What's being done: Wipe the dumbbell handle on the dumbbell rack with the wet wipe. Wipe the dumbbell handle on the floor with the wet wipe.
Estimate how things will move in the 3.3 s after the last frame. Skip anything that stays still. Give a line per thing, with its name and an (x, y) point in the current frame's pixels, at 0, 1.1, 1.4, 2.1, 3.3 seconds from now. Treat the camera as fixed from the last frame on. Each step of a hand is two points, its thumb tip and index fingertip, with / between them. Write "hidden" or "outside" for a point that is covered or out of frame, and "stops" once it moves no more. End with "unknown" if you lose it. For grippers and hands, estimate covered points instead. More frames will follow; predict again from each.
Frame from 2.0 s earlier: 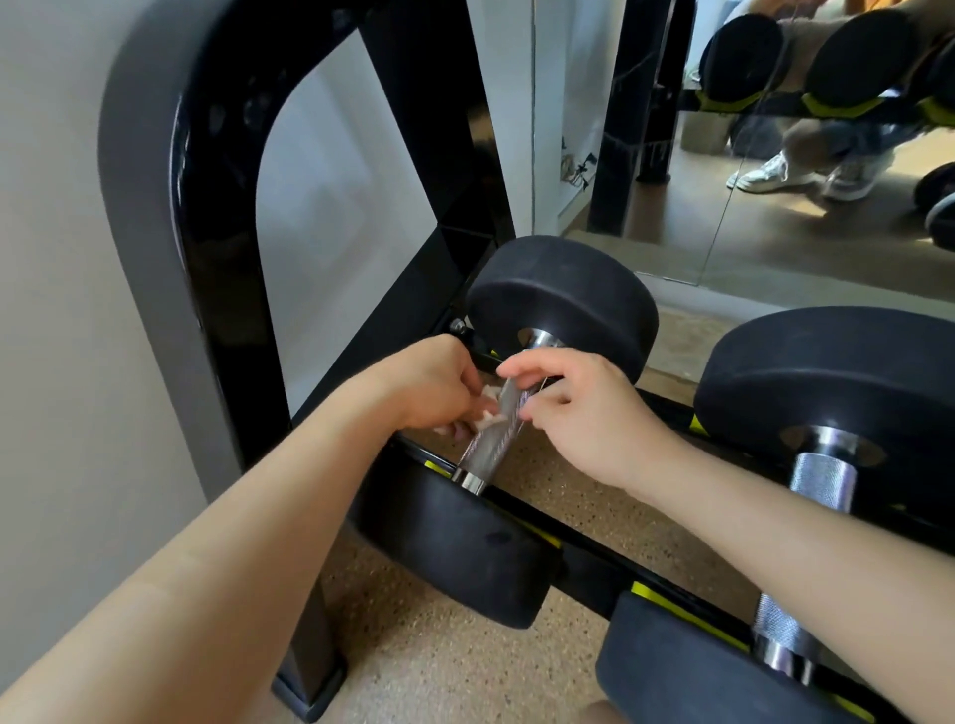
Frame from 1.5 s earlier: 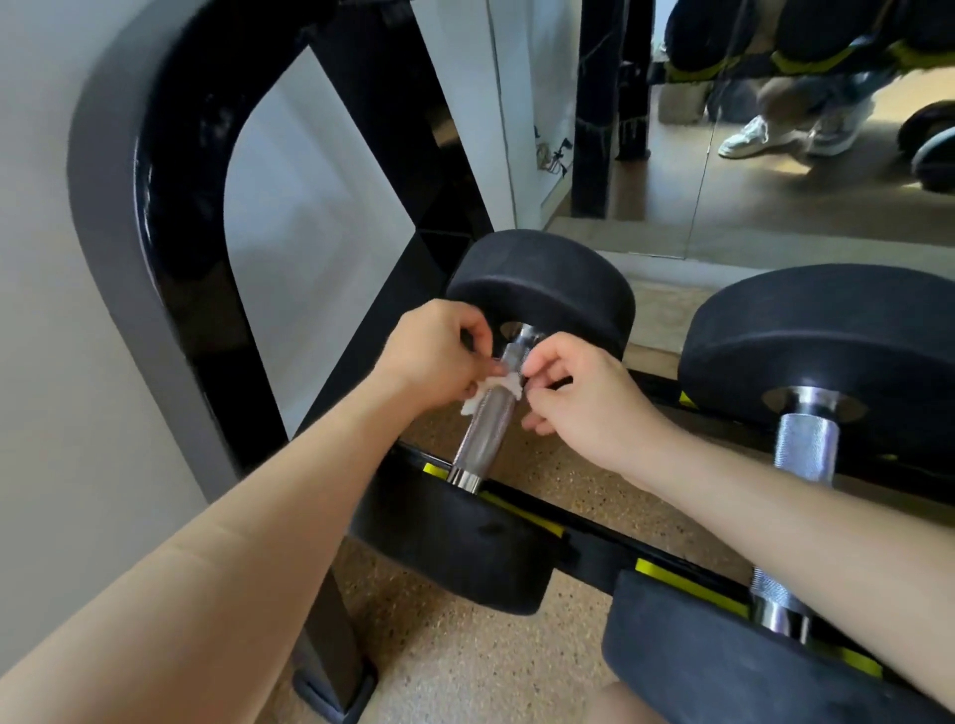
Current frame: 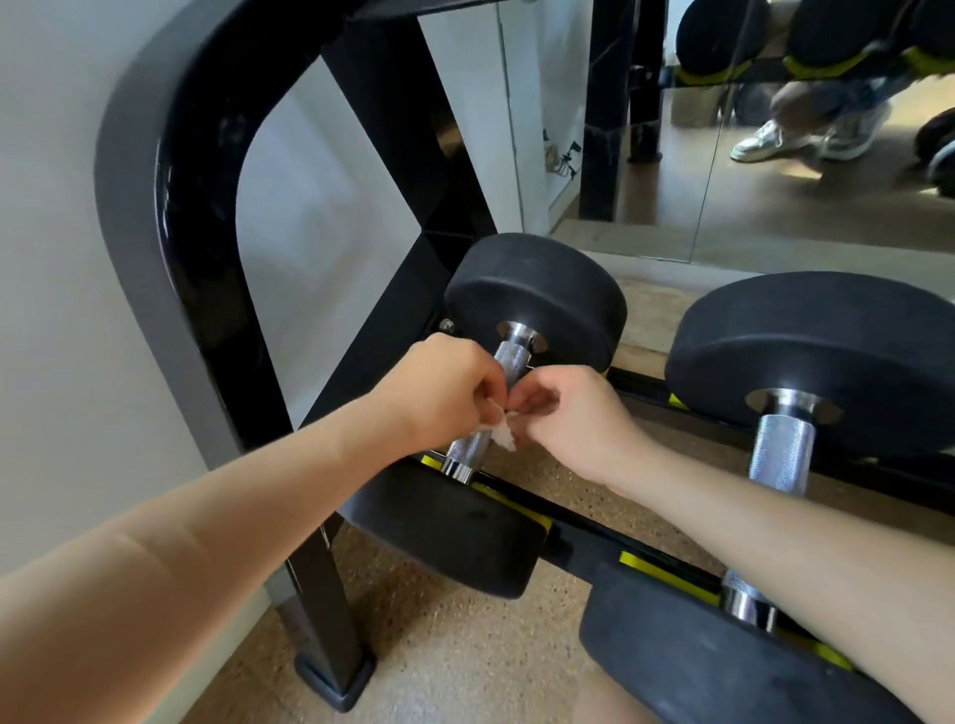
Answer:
white wet wipe: (501, 430) (450, 409) hidden hidden hidden
left hand: (490, 409)/(501, 408) (423, 417)/(451, 422) (482, 338)/(487, 361) (501, 328)/(504, 332) unknown
right hand: (504, 429)/(503, 415) (454, 402)/(470, 424) (490, 353)/(497, 356) (539, 362)/(516, 354) unknown

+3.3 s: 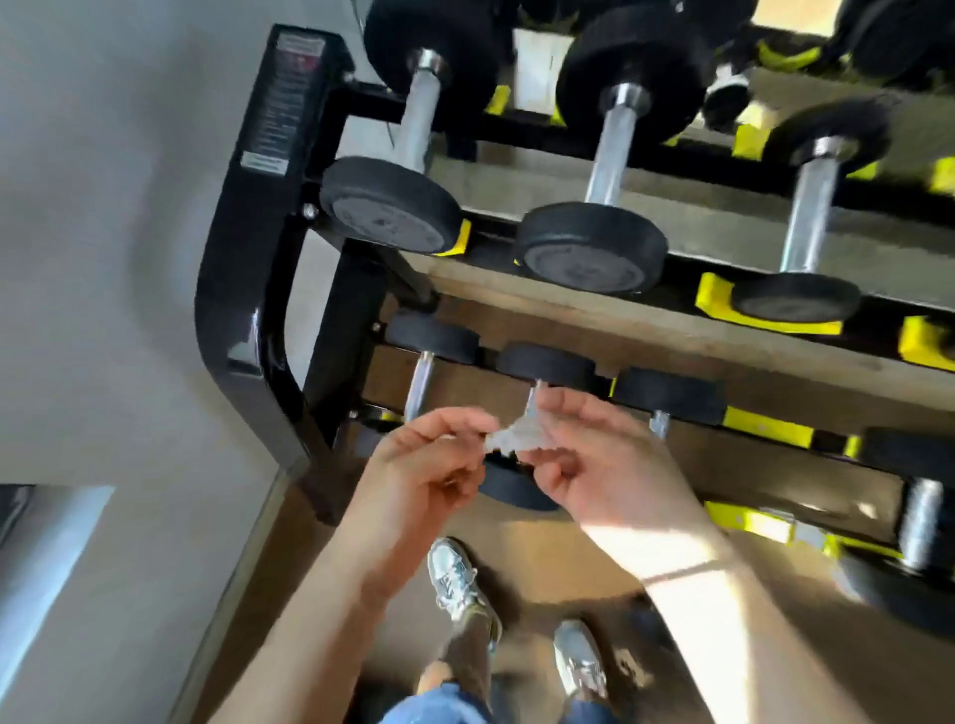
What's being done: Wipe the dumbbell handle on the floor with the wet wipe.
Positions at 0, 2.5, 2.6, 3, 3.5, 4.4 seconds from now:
white wet wipe: (521, 434) outside outside outside outside outside
right hand: (533, 430)/(530, 408) outside outside outside outside outside

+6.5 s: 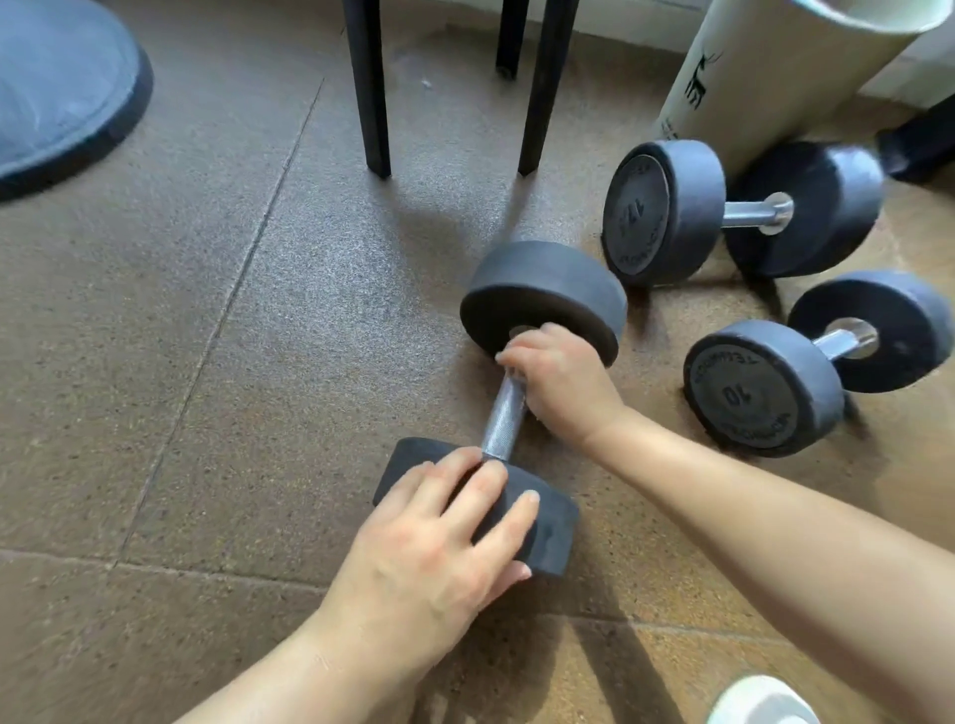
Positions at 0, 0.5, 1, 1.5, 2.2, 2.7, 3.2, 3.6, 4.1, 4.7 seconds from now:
white wet wipe: (515, 373) (517, 411) (520, 450) (510, 407) (458, 357) (430, 354) (313, 322) (277, 332) (284, 274) (223, 261)
black dumbbell with chrome handle: (506, 413) (561, 413) (553, 417) (530, 410) (455, 380) (398, 366) (338, 337) (306, 324) (266, 310) (259, 316)
left hand: (527, 554)/(519, 489) (600, 598)/(611, 565) (581, 584)/(597, 560) (531, 544)/(538, 527) (463, 519)/(368, 432) (414, 472)/(340, 345) (329, 426)/(214, 305) (263, 407)/(187, 316) (200, 398)/(108, 299) (199, 398)/(92, 324)
right hand: (521, 384)/(505, 380) (561, 456)/(533, 443) (534, 447)/(534, 454) (528, 407)/(513, 410) (463, 384)/(459, 371) (429, 339)/(427, 327) (323, 332)/(315, 327) (276, 326)/(275, 333) (290, 264)/(286, 255) (248, 279)/(243, 286)

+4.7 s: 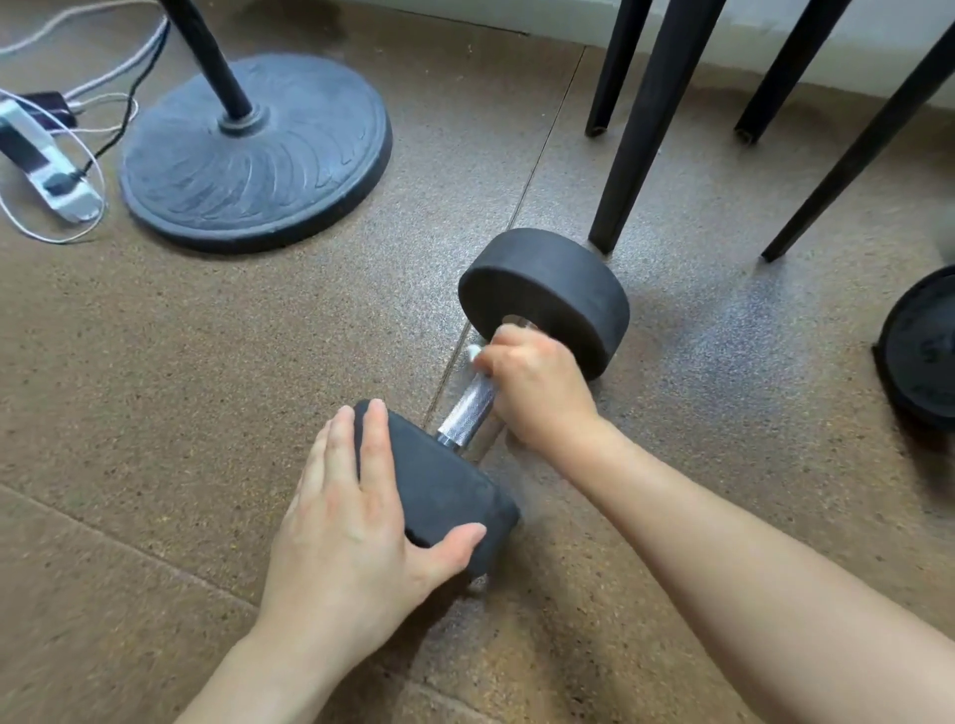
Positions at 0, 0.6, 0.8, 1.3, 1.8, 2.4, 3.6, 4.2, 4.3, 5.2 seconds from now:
white wet wipe: (475, 354) (455, 441) (493, 409) (509, 401) (800, 331) hidden outside outside outside outside
black dumbbell with chrome handle: (476, 397) (502, 394) (492, 394) (489, 398) (485, 402) (485, 402) hidden hidden hidden hidden
left hand: (471, 532)/(368, 420) (499, 570)/(400, 448) (484, 560)/(386, 432) (483, 545)/(391, 418) (841, 362)/(813, 355) unknown
right hand: (494, 374)/(490, 382) (477, 457)/(469, 459) (507, 404)/(497, 403) (518, 412)/(500, 380) (802, 311)/(764, 280) unknown

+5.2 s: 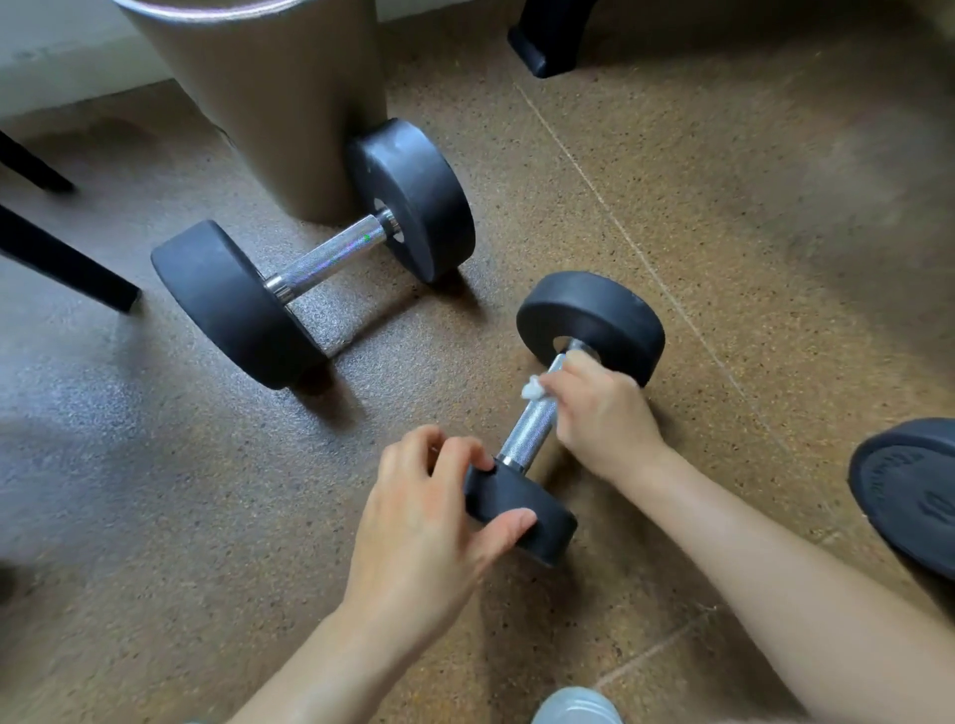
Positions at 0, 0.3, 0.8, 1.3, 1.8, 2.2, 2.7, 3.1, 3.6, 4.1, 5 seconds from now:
white wet wipe: (533, 390) (547, 385) (556, 413) (603, 399) (595, 459) (622, 452) (635, 470) (701, 457) (734, 523) (707, 517) (730, 537)
black dumbbell marked 10: (534, 419) (541, 423) (553, 429) (581, 447) (594, 453) (608, 466) (629, 481) (660, 497) (673, 507) (678, 507) (705, 533)
left hand: (534, 516)/(487, 466) (521, 503)/(499, 472) (539, 508)/(521, 481) (605, 544)/(579, 504) (619, 568)/(586, 499) (648, 619)/(623, 563) (659, 625)/(667, 575) (731, 676)/(749, 627) (759, 702)/(785, 660) (764, 701)/(778, 638) outside/(833, 675)
right hand: (556, 387)/(544, 392) (568, 381)/(555, 385) (561, 412)/(551, 400) (622, 404)/(615, 412) (622, 464)/(608, 473) (640, 445)/(633, 453) (655, 473)/(641, 474) (705, 465)/(700, 461) (730, 546)/(733, 543) (719, 530)/(706, 525) (750, 529)/(741, 536)

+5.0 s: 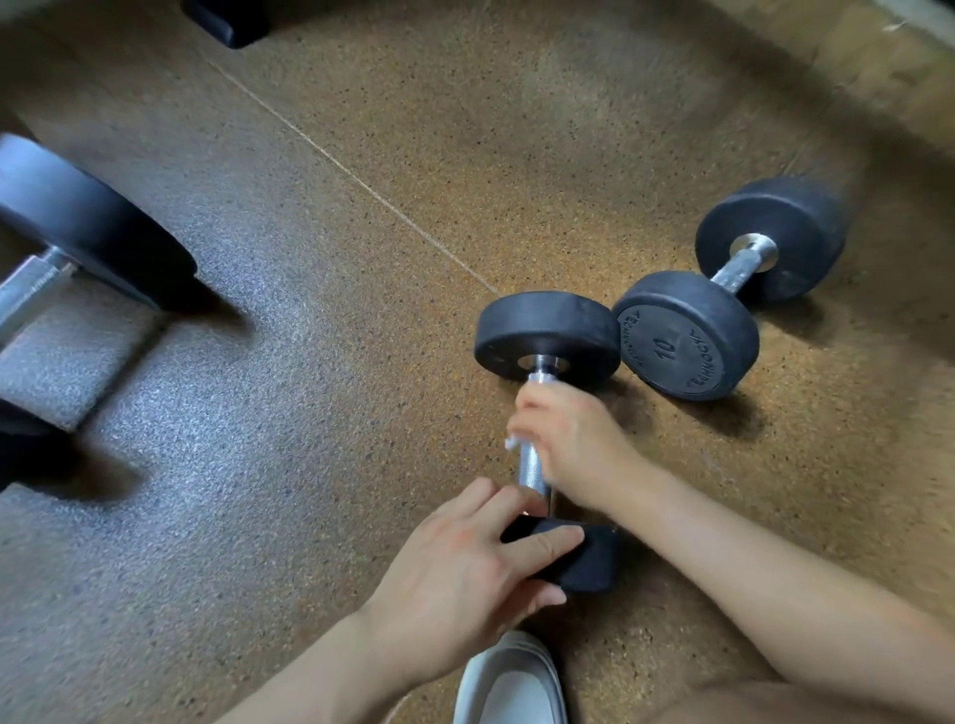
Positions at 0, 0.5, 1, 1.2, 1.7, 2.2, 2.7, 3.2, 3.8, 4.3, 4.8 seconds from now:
white wet wipe: (512, 442) (533, 360) (372, 289) (232, 263) outside outside outside outside (42, 323) (10, 363) (76, 338)
black dumbbell marked 10: (536, 440) (496, 410) stops
large black dumbbell marked 17.5: (22, 296) (22, 296) (22, 296) (22, 296) (22, 296) (22, 296) outside (49, 330) (90, 363) (104, 362) (133, 379)
left hand: (571, 587)/(578, 524) (533, 432)/(525, 453) (375, 307)/(349, 292) (235, 266)/(220, 265) outside outside outside outside outside outside outside
right hand: (524, 428)/(520, 437) (519, 369)/(514, 350) (383, 273)/(369, 270) (256, 274)/(224, 240) outside outside outside outside (58, 323)/(74, 333) (16, 380)/(41, 377) (64, 363)/(92, 372)

